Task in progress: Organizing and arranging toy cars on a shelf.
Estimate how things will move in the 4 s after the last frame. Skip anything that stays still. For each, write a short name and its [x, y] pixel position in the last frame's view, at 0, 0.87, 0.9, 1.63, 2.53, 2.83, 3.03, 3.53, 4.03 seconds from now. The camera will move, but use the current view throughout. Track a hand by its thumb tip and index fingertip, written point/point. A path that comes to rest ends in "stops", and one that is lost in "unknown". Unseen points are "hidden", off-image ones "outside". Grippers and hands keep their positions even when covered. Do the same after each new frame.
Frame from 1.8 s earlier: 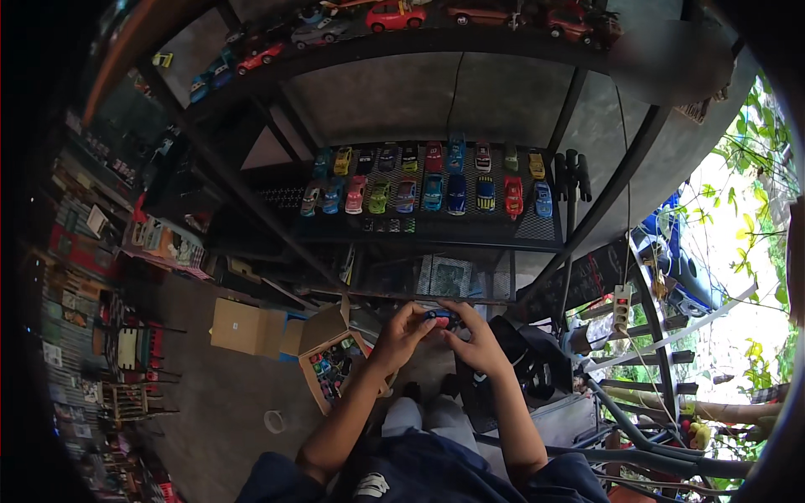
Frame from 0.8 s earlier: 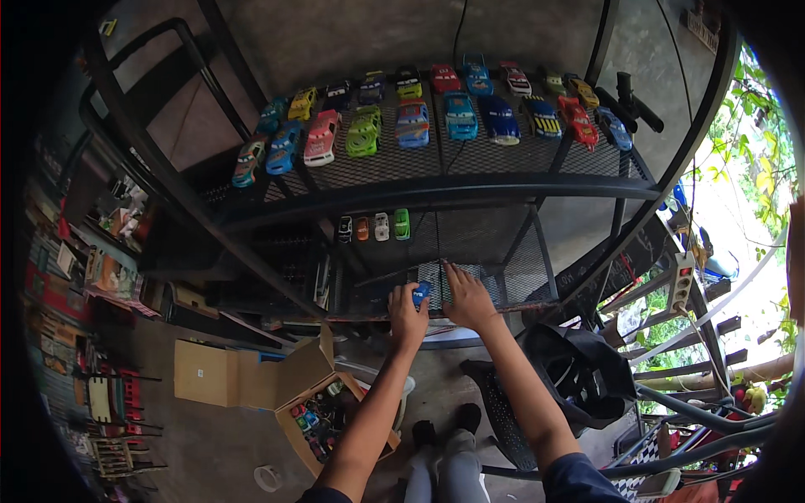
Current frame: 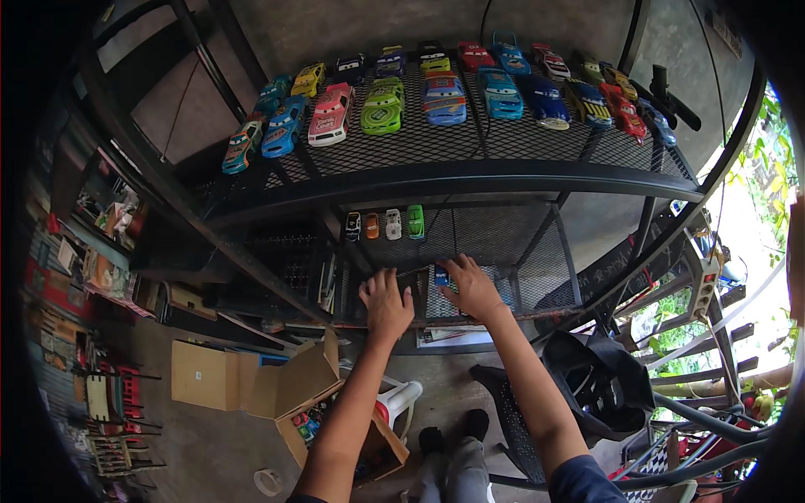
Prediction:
small dark blue toy car: [441, 277] [440, 223] stops
right hand: [447, 288]/[445, 258] [444, 240]/[443, 211] [444, 242]/[445, 211] [438, 260]/[447, 224] [443, 234]/[442, 208] [444, 237]/[442, 207] [444, 239]/[442, 207] [451, 256]/[460, 221] [490, 369]/[495, 333]

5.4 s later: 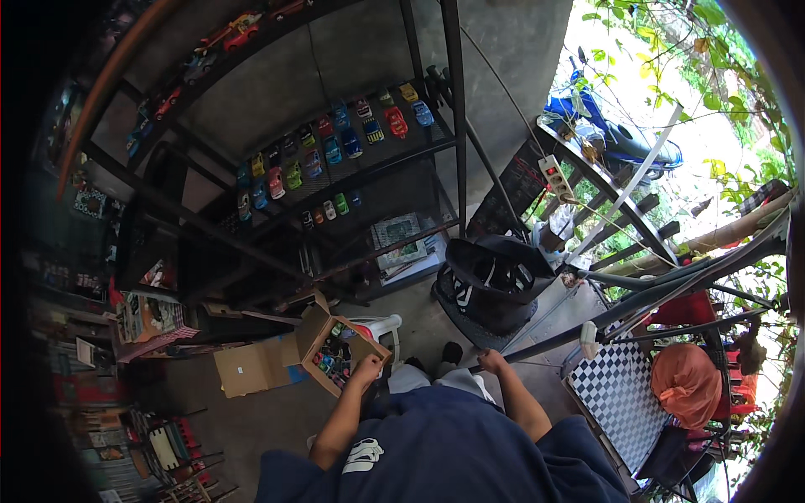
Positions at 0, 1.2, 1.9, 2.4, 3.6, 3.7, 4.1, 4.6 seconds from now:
left hand: [382, 360]/[382, 362] [335, 374]/[337, 375] [345, 376]/[346, 369] [349, 380]/[353, 365] [337, 370]/[341, 366] [337, 366]/[339, 360] [350, 359]/[353, 354] [342, 375]/[343, 359]
right hand: [480, 358]/[480, 359] [432, 368]/[436, 366] [351, 374]/[361, 368] [351, 370]/[362, 366] [353, 370]/[354, 366] [353, 364]/[352, 358] [360, 349]/[357, 342] [339, 366]/[339, 330]

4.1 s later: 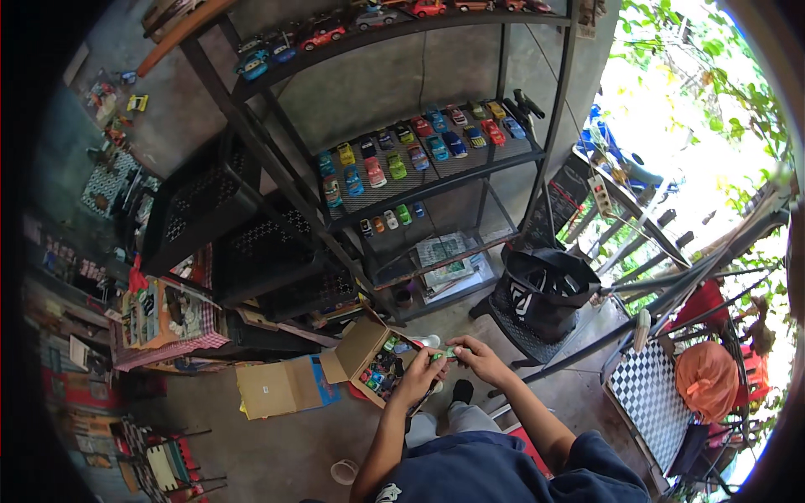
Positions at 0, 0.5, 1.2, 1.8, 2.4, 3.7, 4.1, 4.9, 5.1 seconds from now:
mint green toy race car: [441, 356] [437, 361] [478, 310] [474, 282] [420, 278] [389, 257] [379, 254] [375, 245] [374, 245]
left hand: [443, 361]/[442, 356] [440, 376]/[435, 360] [473, 333]/[465, 321] [476, 301]/[462, 305] [425, 291]/[419, 296] [406, 274]/[391, 261] [400, 272]/[385, 260] [395, 265]/[382, 252] [396, 263]/[382, 251]
right hand: [456, 349]/[447, 344] [443, 364]/[443, 326] [501, 297]/[491, 275] [497, 297]/[486, 266] [461, 298]/[451, 272] [434, 283]/[437, 254] [416, 276]/[415, 251] unknown

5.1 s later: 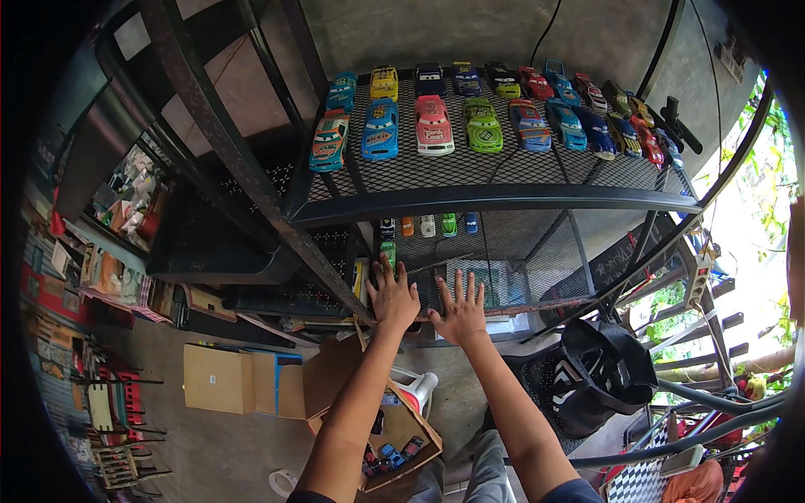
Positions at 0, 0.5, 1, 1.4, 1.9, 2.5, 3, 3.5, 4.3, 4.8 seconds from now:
left hand: [412, 286]/[398, 263] [422, 298]/[412, 271] [422, 355]/[416, 334] [407, 444]/[405, 436] [421, 462]/[417, 457] [395, 451]/[398, 454] [395, 458]/[395, 458] [362, 448]/[363, 448] [366, 421]/[365, 416] [363, 425]/[361, 420]

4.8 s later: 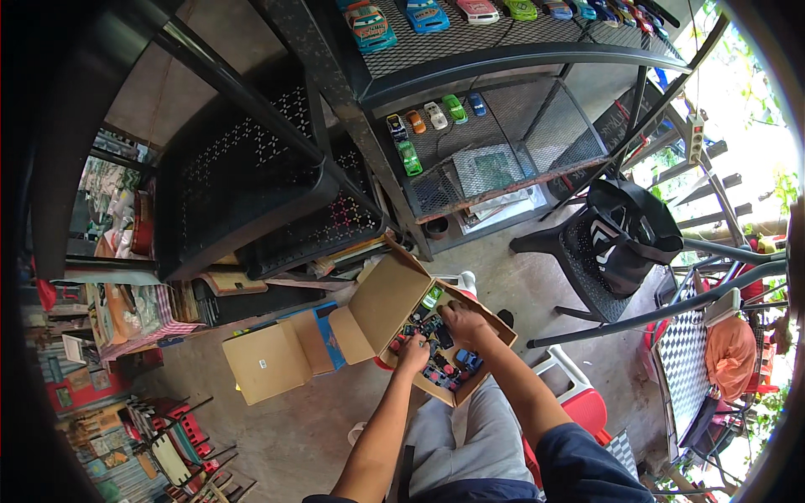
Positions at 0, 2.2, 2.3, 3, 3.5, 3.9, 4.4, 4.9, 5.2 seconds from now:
pale silver-blue toy car: [445, 311] [602, 298] [611, 294] [681, 283] [694, 285] [682, 293] [657, 270] [613, 269] [593, 277]
left hand: [425, 343]/[421, 339] [578, 313]/[572, 303] [590, 310]/[584, 298] [666, 300]/[657, 273] [682, 320]/[686, 275] [674, 325]/[673, 266] [657, 297]/[637, 260] [612, 283]/[589, 250] [596, 293]/[564, 257]
right hand: [448, 327]/[443, 312] [622, 307]/[603, 275] [628, 306]/[609, 274] [696, 310]/[692, 254] [708, 295]/[696, 248] [696, 294]/[690, 252] [667, 316]/[677, 229] [629, 319]/[625, 219] [608, 324]/[604, 228]

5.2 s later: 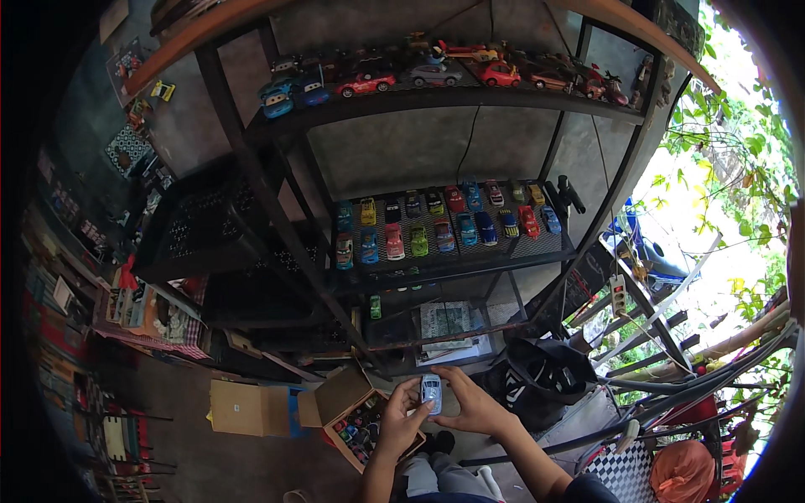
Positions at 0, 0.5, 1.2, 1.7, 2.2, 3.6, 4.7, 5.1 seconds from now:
pale silver-blue toy car: [430, 394] [439, 401] [454, 401] [458, 383] [440, 367] [407, 330] [403, 317] [394, 306]
left hand: [432, 403]/[422, 381] [432, 428]/[424, 377] [448, 424]/[445, 376] unknown
right hand: [434, 419]/[436, 369] [439, 428]/[445, 379] [458, 427]/[457, 379] [466, 406]/[461, 363] [450, 388]/[443, 348] [420, 350]/[424, 316] [428, 354]/[423, 317] [430, 354]/[424, 317]

